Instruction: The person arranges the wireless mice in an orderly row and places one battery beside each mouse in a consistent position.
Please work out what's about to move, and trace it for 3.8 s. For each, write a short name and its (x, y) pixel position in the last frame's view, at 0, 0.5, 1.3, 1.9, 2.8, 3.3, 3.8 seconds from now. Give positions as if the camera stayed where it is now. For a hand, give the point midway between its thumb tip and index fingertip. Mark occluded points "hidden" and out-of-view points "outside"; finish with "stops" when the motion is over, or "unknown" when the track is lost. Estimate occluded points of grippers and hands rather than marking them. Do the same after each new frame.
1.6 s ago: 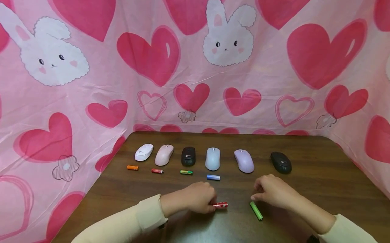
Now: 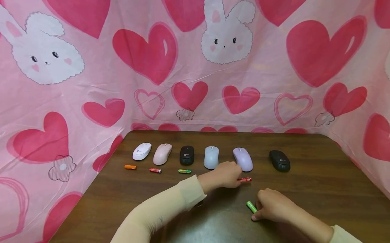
light green battery: (252, 207) (250, 209) (262, 199) (282, 180) (286, 177) stops
right hand: (259, 220) (259, 221) (270, 209) (290, 188) (294, 184) stops

